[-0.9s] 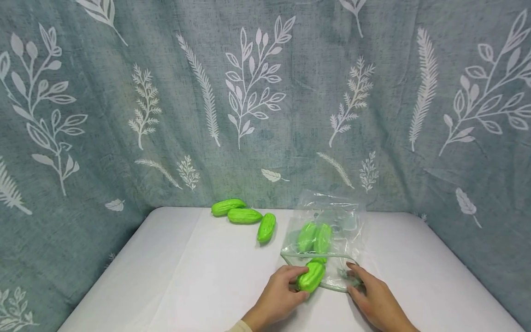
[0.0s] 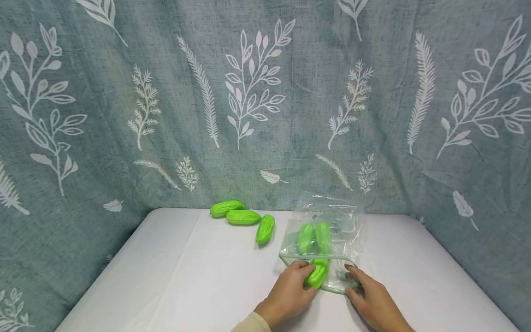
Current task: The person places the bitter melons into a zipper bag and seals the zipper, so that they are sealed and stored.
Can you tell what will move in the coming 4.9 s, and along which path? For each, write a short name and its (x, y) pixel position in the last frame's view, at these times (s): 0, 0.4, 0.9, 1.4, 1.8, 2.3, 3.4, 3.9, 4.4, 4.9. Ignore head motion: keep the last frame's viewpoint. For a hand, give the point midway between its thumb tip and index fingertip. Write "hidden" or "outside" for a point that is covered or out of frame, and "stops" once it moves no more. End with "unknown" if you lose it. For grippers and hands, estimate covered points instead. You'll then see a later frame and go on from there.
green bitter melon: (318, 272) (320, 269) (320, 266) (315, 266) (315, 265) (316, 264) (317, 253) (319, 250) stops
left hand: (319, 272) (320, 270) (320, 269) (319, 278) (321, 286) (325, 287) (332, 290) (333, 285) (333, 283) (327, 274)

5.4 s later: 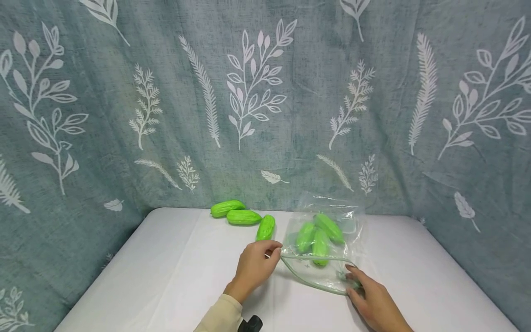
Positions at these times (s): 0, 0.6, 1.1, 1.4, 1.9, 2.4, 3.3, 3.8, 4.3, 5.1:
left hand: (287, 244) (268, 229) (270, 226) (271, 226) (272, 225) (272, 226) (270, 227) stops

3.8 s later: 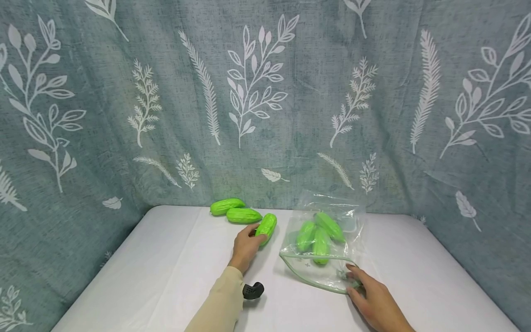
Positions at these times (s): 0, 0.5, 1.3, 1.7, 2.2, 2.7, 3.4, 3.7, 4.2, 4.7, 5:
green bitter melon: (265, 229) (263, 229) (262, 230) (264, 233) (267, 237) (273, 241) (278, 245) (281, 247) (291, 257) (298, 269) (302, 274)
left hand: (269, 227) (267, 225) (266, 227) (268, 232) (271, 237) (275, 241) (278, 242) (281, 243) (288, 255) (294, 269) (299, 272)

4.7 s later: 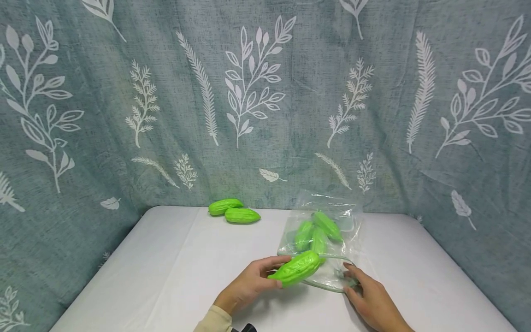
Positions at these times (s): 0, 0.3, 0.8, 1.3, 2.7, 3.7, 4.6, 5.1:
green bitter melon: (296, 268) (300, 273) (310, 275) (313, 280) (325, 272) (330, 270) stops
left hand: (292, 268) (297, 272) (310, 274) (314, 279) (324, 273) stops

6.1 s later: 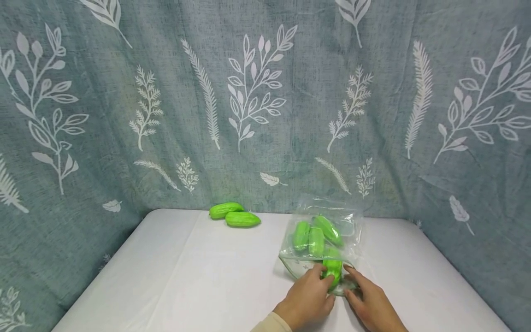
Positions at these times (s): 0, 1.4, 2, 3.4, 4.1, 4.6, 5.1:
green bitter melon: (333, 267) (330, 262) (331, 261) (330, 251) stops
left hand: (337, 282) (339, 296) (346, 311) (337, 290) (339, 288) (318, 279) (297, 268)

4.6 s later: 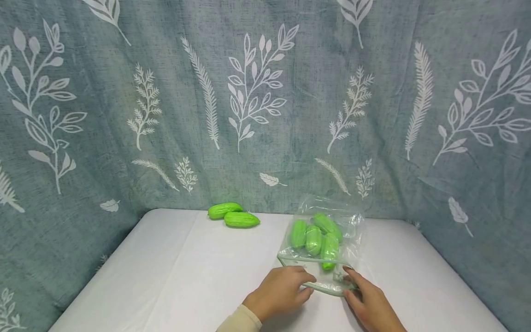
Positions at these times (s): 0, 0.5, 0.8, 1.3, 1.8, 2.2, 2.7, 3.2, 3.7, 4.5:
left hand: (318, 281) (296, 269) (288, 264) (274, 253) (261, 243) (253, 236) (248, 229) (244, 223) (245, 218) (244, 215)

